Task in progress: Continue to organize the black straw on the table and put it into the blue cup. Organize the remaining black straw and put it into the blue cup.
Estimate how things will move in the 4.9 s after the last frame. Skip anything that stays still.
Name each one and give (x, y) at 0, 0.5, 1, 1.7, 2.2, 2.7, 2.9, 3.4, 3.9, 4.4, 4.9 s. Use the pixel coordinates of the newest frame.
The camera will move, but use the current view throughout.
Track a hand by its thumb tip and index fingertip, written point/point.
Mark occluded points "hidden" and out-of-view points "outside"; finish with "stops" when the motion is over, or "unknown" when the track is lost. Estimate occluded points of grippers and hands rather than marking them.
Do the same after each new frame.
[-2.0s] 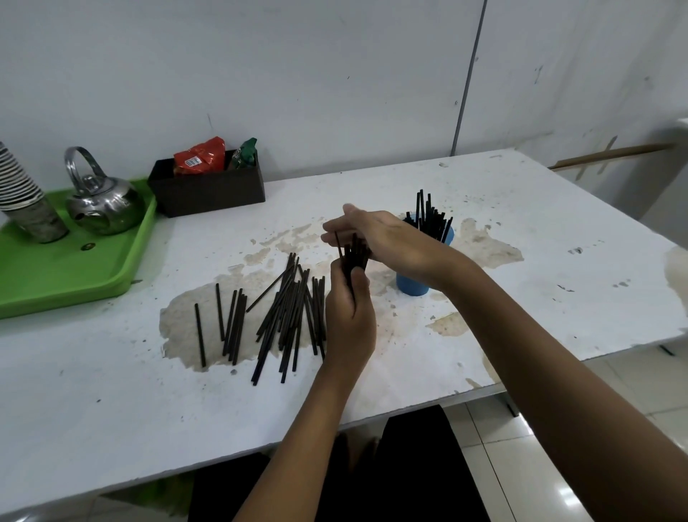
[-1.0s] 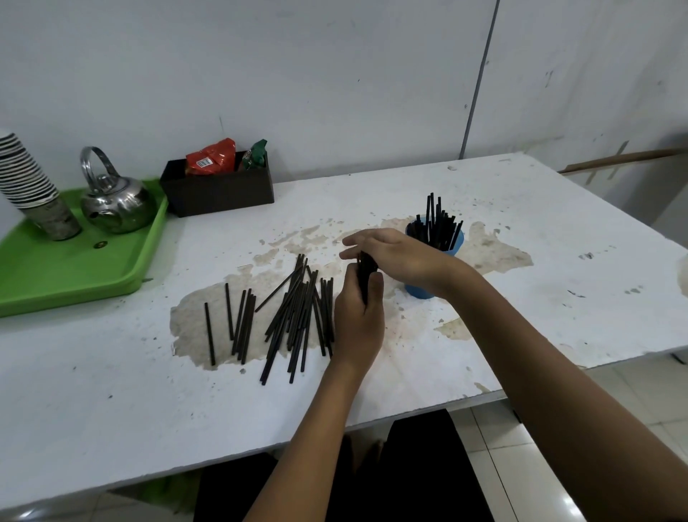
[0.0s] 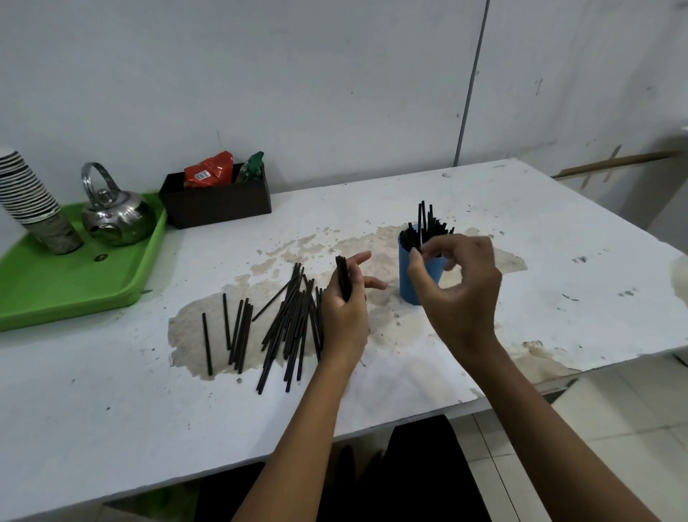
bundle of black straws: (345, 283) (347, 221) (389, 203) (400, 198) (409, 222) (424, 233) hidden hidden hidden hidden hidden
bundle of black straws: (241, 335) (241, 335) (241, 335) (241, 335) (241, 335) (241, 335) (241, 335) (241, 335) (241, 335) (255, 324) (294, 316)
left hand: (356, 261)/(369, 251) (342, 184)/(364, 169) (384, 166)/(412, 163) (392, 166)/(429, 163) (424, 192)/(435, 181) (411, 194)/(433, 189) (425, 207)/(420, 184) (322, 259)/(326, 242) (216, 336)/(203, 320) (269, 305)/(258, 305) (316, 309)/(281, 307)
right hand: (417, 253)/(425, 251) (408, 288)/(457, 254) (408, 288)/(439, 263) (408, 288)/(437, 263) (407, 287)/(437, 262) (409, 287)/(437, 262) (409, 287)/(436, 263) (375, 322)/(385, 305) (313, 328)/(301, 317) (325, 331)/(314, 316) (339, 330)/(330, 310)

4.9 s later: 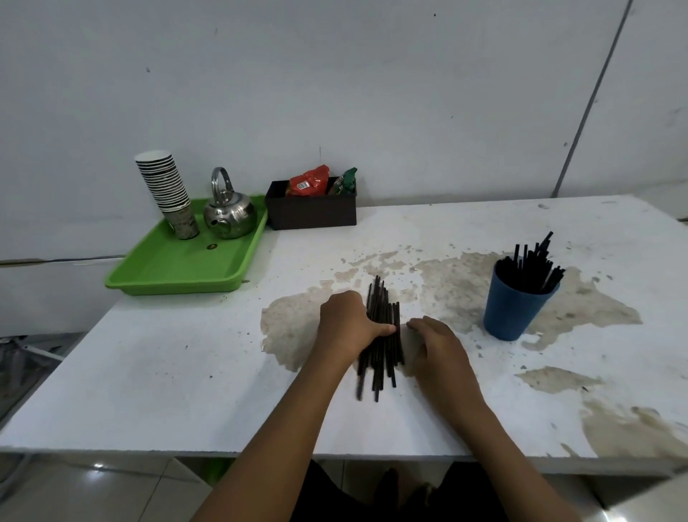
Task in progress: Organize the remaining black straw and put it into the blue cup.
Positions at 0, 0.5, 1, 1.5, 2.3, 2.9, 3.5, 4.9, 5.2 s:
bundle of black straws: (372, 328) (374, 323) (348, 326) (341, 321) (279, 270) (292, 281) (308, 295) (294, 303) (316, 285)
left hand: (396, 325)/(362, 317) (388, 321)/(370, 324) (366, 313)/(361, 324) (345, 305)/(358, 305) (281, 270)/(291, 266) (298, 284)/(295, 263) (310, 296)/(319, 292) (302, 283)/(318, 273) (323, 260)/(342, 248)
right hand: (418, 351)/(410, 329) (424, 351)/(410, 326) (420, 350)/(404, 331) (423, 339)/(401, 315) (344, 278)/(310, 248) (303, 253)/(281, 227) (328, 282)/(298, 268) (359, 305)/(338, 279) (435, 339)/(441, 336)

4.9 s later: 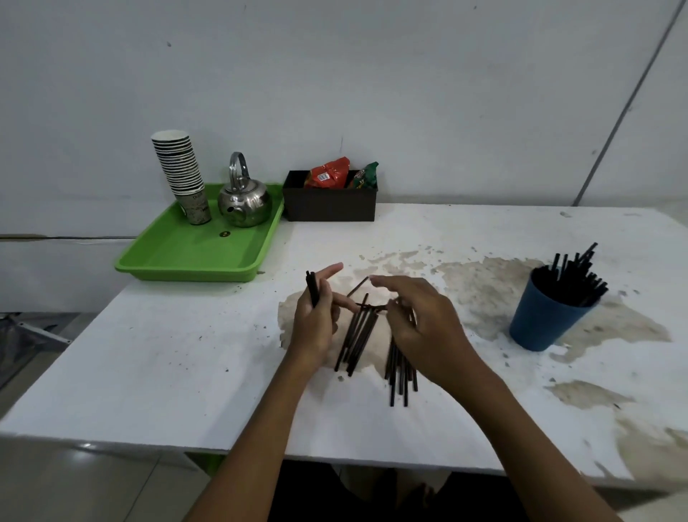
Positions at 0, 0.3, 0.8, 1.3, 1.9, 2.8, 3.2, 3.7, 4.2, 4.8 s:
bundle of black straws: (315, 297) (342, 280) (480, 246) (538, 244) (561, 273) hidden hidden hidden hidden hidden
bundle of black straws: (358, 337) (358, 337) (358, 337) (358, 337) (358, 337) (358, 337) (358, 337) (358, 337) (358, 337) (377, 339)
small bundle of black straws: (401, 361) (401, 361) (401, 361) (401, 361) (401, 361) (401, 361) (401, 361) (401, 361) (401, 361) (403, 337)
left hand: (326, 278)/(343, 268) (352, 255)/(372, 244) (487, 205)/(513, 192) (550, 203)/(569, 190) (582, 224)/(576, 217) (590, 230)/(561, 217) (577, 249)/(546, 223) (485, 261)/(495, 249) (366, 310)/(354, 287) (380, 309)/(374, 298)
right hand: (391, 304)/(370, 277) (466, 344)/(474, 341) (519, 331)/(565, 329) (525, 327)/(562, 317) (525, 328)/(562, 317) (525, 330)/(561, 317) (528, 333)/(563, 320) (480, 344)/(490, 340) (420, 327)/(415, 303) (413, 310)/(405, 296)

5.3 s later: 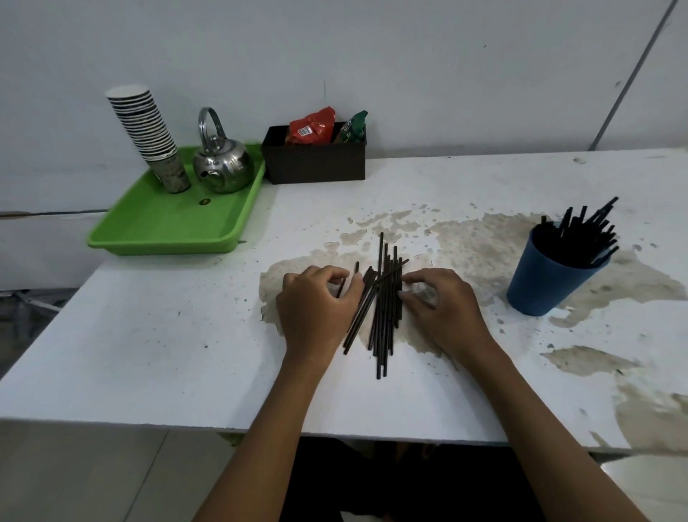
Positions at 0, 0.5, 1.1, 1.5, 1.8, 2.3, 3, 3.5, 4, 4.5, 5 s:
bundle of black straws: (362, 307) (378, 301) (387, 295) (384, 293) (375, 276) (363, 262) (336, 238) (308, 216) (297, 221) (303, 235) (305, 232)
small bundle of black straws: (386, 307) (384, 304) (393, 297) (385, 293) stops
left hand: (358, 273)/(347, 275) (411, 299)/(368, 289) (406, 287)/(381, 286) (397, 287)/(380, 283) (388, 268)/(383, 264) (375, 250)/(375, 246) (339, 226)/(351, 221) (309, 199)/(326, 209) (294, 203)/(317, 215) (287, 214)/(325, 232) (296, 219)/(323, 254)
right hand: (402, 291)/(402, 279) (445, 291)/(422, 268) (448, 295)/(423, 268) (445, 291)/(420, 270) (415, 290)/(406, 278) (374, 318)/(379, 312) (343, 305)/(347, 302) (325, 289)/(325, 309) (341, 274)/(331, 270) (325, 304)/(322, 303) (345, 205)/(335, 192)

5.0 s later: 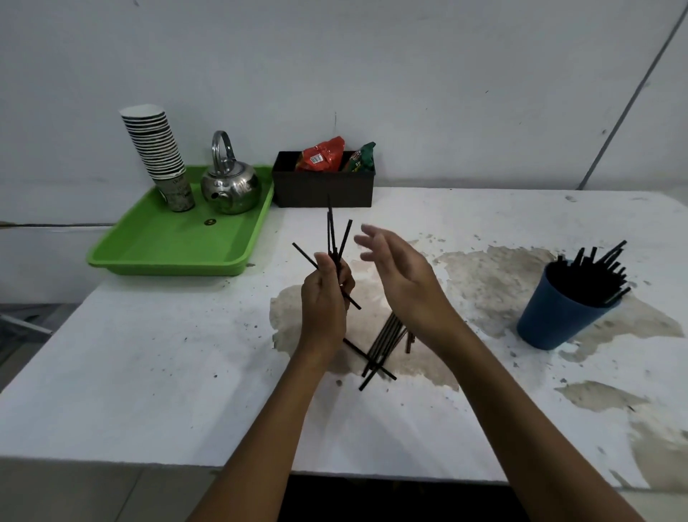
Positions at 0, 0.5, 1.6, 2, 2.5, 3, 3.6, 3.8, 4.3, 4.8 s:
bundle of black straws: (337, 265) (351, 261) (335, 289) (357, 267) (478, 247) (575, 225) (577, 238) (581, 248) (590, 277) hidden
left hand: (323, 250)/(345, 284) (345, 251)/(362, 286) (351, 279)/(349, 301) (372, 240)/(394, 240) (489, 200)/(523, 197) (576, 170)/(637, 165) (590, 185)/(646, 195) (612, 210)/(640, 215) (638, 226)/(618, 220) (545, 230)/(531, 208)
right hand: (373, 238)/(360, 224) (349, 199)/(339, 185) (337, 262)/(328, 257) (443, 300)/(441, 296) (536, 336)/(568, 364) (539, 322)/(584, 309) (540, 321)/(586, 308) (542, 321)/(588, 308) (541, 322)/(587, 308) (548, 343)/(591, 348)

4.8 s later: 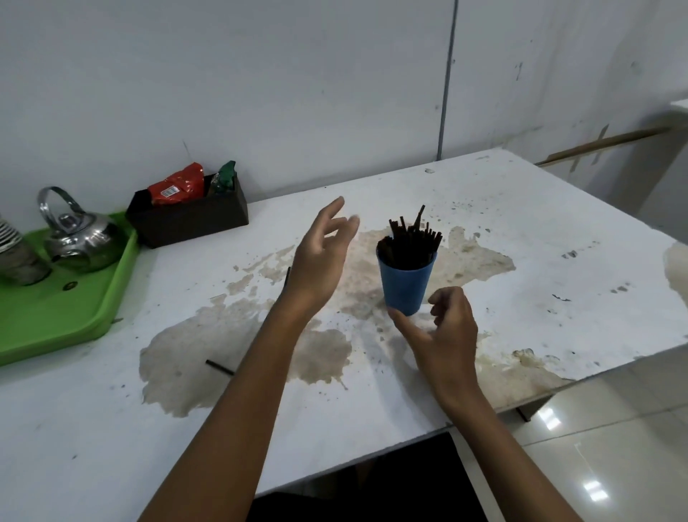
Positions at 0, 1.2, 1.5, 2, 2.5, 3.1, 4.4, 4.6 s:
small bundle of black straws: hidden (269, 336) (269, 336) (268, 335) (268, 337) (270, 326) stops
left hand: (352, 214)/(346, 195) (246, 343)/(235, 334) (251, 318)/(252, 311) (271, 299)/(263, 303) (266, 344)/(245, 338) (290, 307)/(259, 305) (258, 320)/(260, 317) (260, 318)/(255, 327)
right hand: (393, 311)/(427, 305) (284, 334)/(286, 315) (278, 339)/(276, 325) (262, 364)/(283, 320) (294, 327)/(283, 313) (318, 320)/(299, 308) (325, 324)/(307, 309) (325, 323)/(307, 309)

